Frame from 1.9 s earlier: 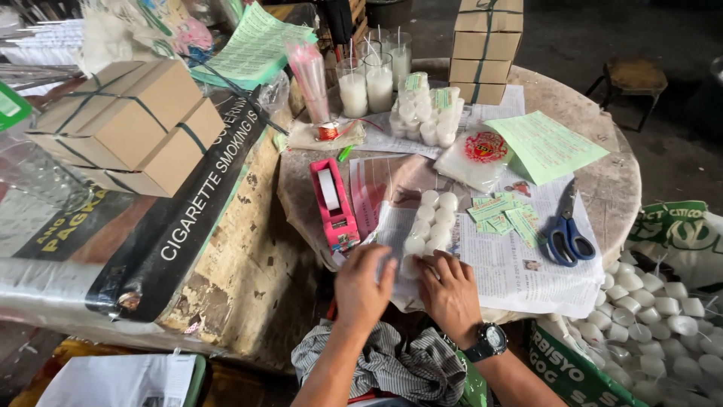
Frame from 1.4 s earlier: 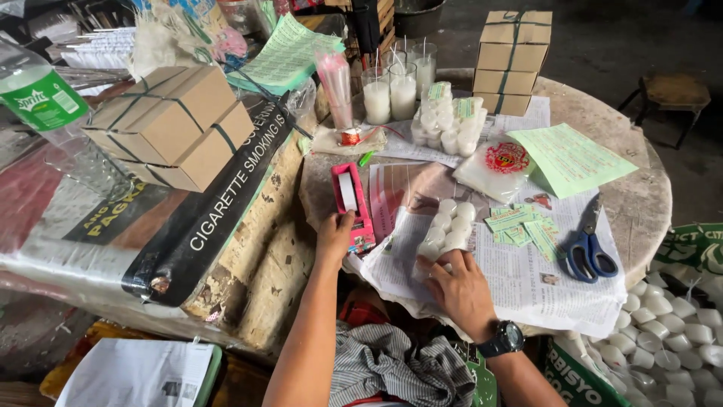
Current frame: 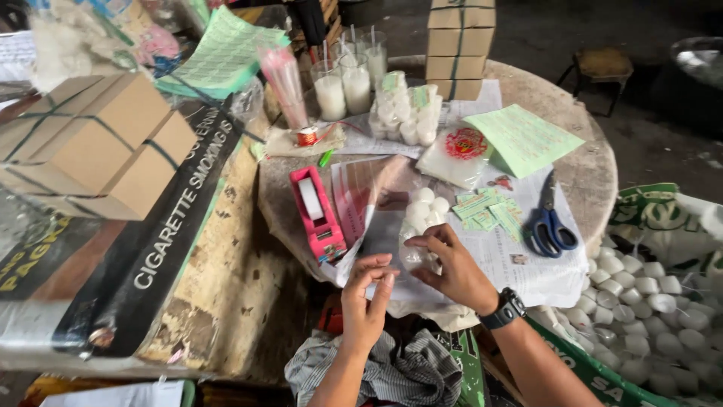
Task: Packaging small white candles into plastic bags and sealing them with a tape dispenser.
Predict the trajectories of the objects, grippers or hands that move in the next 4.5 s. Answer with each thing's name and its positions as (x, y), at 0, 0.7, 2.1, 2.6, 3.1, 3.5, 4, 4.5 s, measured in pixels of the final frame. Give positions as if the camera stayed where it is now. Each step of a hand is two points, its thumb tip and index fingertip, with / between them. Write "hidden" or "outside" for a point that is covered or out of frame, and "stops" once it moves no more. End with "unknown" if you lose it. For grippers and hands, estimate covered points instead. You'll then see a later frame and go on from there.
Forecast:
clear plastic bag of small white candles: (421, 226) (445, 223) (444, 232) (442, 234) (440, 236) (438, 237) (414, 240) (411, 239)
left hand: (388, 275)/(397, 273) (442, 259)/(444, 254) (441, 258)/(434, 258) (435, 265)/(424, 267) (431, 255)/(424, 261) (420, 256)/(415, 254) (393, 268)/(390, 260) (409, 285)/(396, 261)
right hand: (412, 272)/(407, 243) (442, 272)/(436, 236) (442, 282)/(437, 260) (438, 291)/(442, 269) (443, 290)/(437, 263) (440, 294)/(440, 253) (416, 287)/(402, 257) (420, 291)/(424, 260)

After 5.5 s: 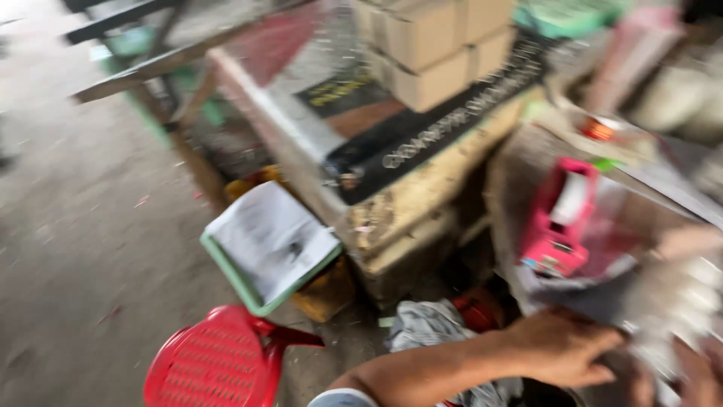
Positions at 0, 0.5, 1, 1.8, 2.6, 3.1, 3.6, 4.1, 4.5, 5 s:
clear plastic bag of small white candles: (672, 317) (666, 306) (661, 297) (693, 321) (697, 323) outside outside (721, 311) (695, 302) (677, 298)
left hand: (606, 379)/(615, 344) (627, 249)/(600, 233) (570, 219)/(555, 217) (574, 223)/(550, 209) (529, 260)/(523, 256) (680, 361)/(691, 376) (687, 362)/(707, 375) (683, 357)/(677, 349) (668, 337)/(656, 335) (657, 326)/(640, 320)

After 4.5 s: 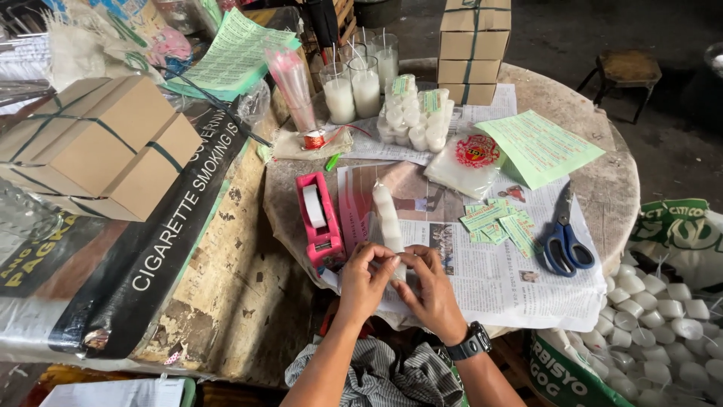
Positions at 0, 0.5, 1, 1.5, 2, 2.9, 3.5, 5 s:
clear plastic bag of small white candles: (389, 230) (384, 232) (390, 232) (412, 231) (410, 232) (438, 229) (437, 251) (434, 245)
left hand: (395, 259)/(392, 262) (391, 256)/(385, 258) (389, 245)/(387, 243) (416, 285)/(404, 255) (413, 296)/(409, 264) (426, 271)/(427, 241) (428, 281)/(421, 245) (410, 293)/(409, 283)
right hand: (395, 282)/(394, 258) (393, 277)/(399, 256) (410, 277)/(406, 249) (426, 270)/(438, 260) (429, 277)/(430, 247) (432, 234)/(447, 193) (424, 290)/(450, 217) (417, 298)/(415, 267)

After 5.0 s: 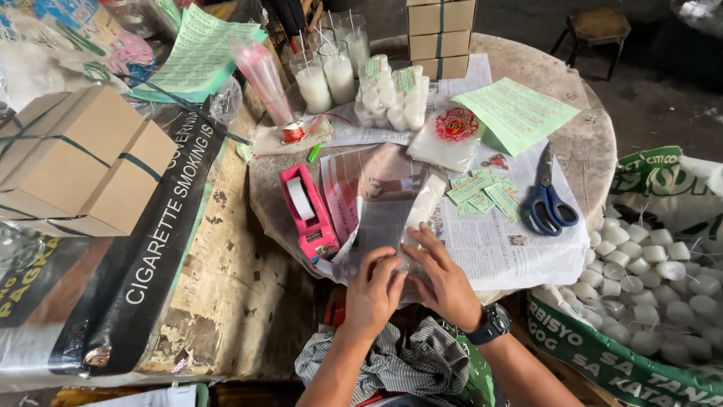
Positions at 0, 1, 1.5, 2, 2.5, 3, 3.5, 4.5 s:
clear plastic bag of small white candles: (420, 220) (405, 218) stops
left hand: (402, 271)/(400, 261) (382, 246)/(379, 246) (367, 246)/(366, 245) (305, 219)/(308, 225) (316, 253)/(316, 250) (318, 253)/(320, 256) (305, 263)/(305, 267) (382, 257)/(392, 257)
right hand: (411, 274)/(404, 245) (393, 262)/(392, 245) (396, 267)/(391, 255) (396, 267)/(393, 255) (396, 268)/(395, 256) (397, 266)/(392, 258) (399, 265)/(394, 257) (398, 262)/(403, 255)

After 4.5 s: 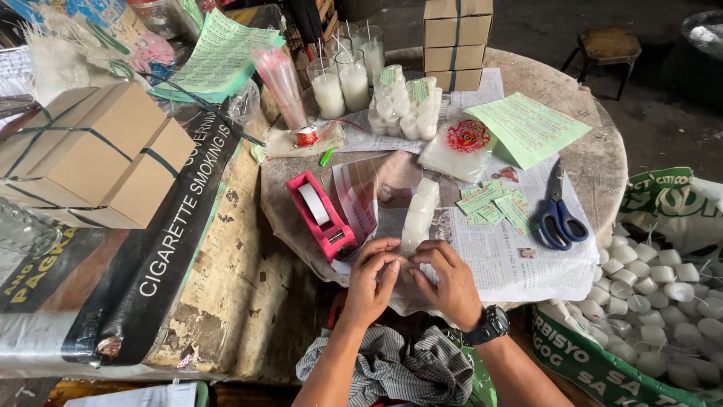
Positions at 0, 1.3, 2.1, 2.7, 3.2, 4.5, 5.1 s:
left hand: (395, 261)/(404, 262) (405, 245)/(392, 235) (414, 273)/(396, 239) (421, 274)/(422, 249) (415, 285)/(398, 256) (407, 274)/(402, 267) (427, 257)/(421, 256)
right hand: (410, 267)/(415, 261) (404, 266)/(414, 254) (416, 273)/(416, 245) (432, 271)/(432, 251) (452, 259)/(448, 236) (415, 280)/(419, 249) (432, 270)/(435, 254)

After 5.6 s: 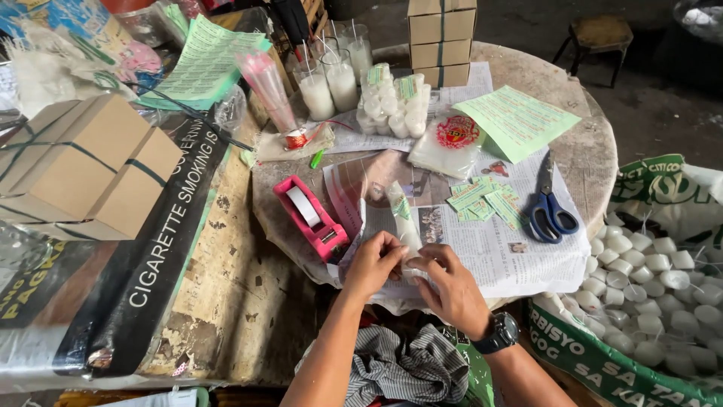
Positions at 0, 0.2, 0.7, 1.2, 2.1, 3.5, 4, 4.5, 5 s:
clear plastic bag of small white candles: (404, 228) (405, 227) (405, 232) (405, 231) hidden (388, 247) (385, 250) (389, 239) (396, 232)
left hand: (407, 248)/(400, 254) (362, 246)/(358, 246) (314, 226)/(308, 232) (341, 249)/(336, 249) (316, 272)/(310, 269) (388, 287)/(393, 284) (393, 288)/(391, 279) (405, 274)/(390, 257) (402, 257)/(396, 256)

